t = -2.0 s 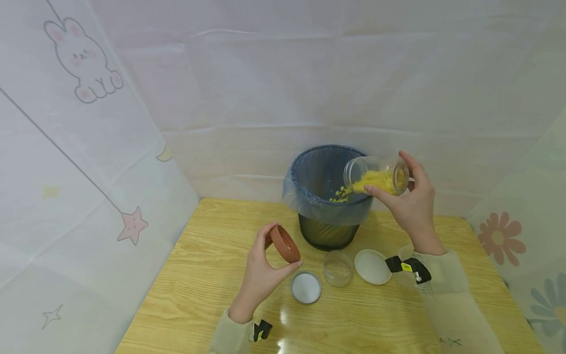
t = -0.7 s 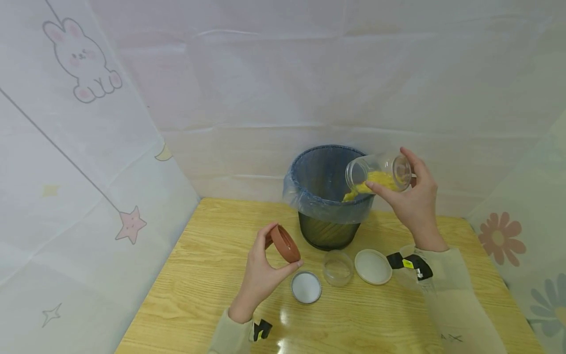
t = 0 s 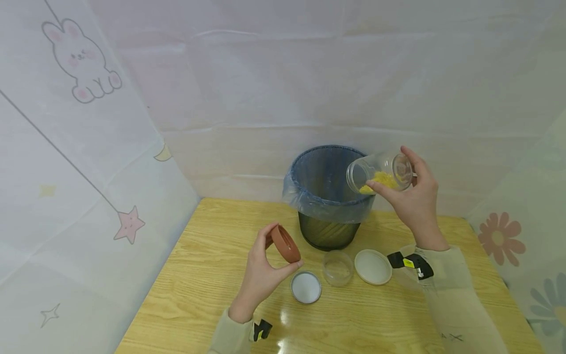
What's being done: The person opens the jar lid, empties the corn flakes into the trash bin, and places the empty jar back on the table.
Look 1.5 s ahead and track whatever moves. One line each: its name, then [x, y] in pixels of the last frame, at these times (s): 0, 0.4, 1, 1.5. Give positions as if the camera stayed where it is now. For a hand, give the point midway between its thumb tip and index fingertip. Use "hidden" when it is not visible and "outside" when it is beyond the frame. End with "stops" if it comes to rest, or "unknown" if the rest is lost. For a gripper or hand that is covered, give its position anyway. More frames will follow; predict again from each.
yellow corn flakes: [379, 182] [379, 183] [366, 188] [363, 193]

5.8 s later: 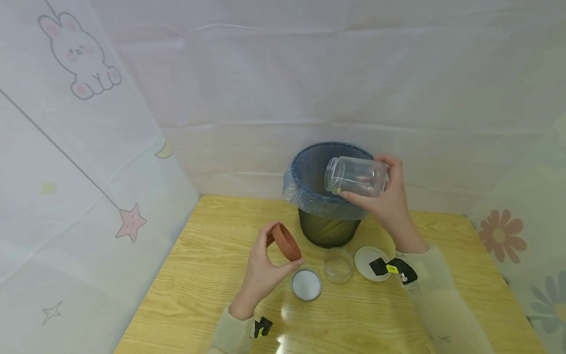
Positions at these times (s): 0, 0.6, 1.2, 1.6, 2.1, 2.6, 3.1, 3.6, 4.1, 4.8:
clear plastic jar: [356, 177] [345, 196] [331, 219] [319, 228] [305, 240] [292, 250] [280, 262] [271, 267] stops
brown jar lid: [286, 242] [279, 241] [269, 240] [264, 239] [249, 240] [239, 243] [237, 249] [236, 252] [234, 253] [232, 256]
left hand: [297, 242] [289, 241] [279, 239] [274, 238] [257, 239] [247, 241] [244, 248] [242, 252] [239, 253] [234, 259]
right hand: [367, 175] [358, 198] [337, 222] [329, 228] [310, 239] [292, 252] [280, 262] [275, 266] [272, 263] [273, 262]

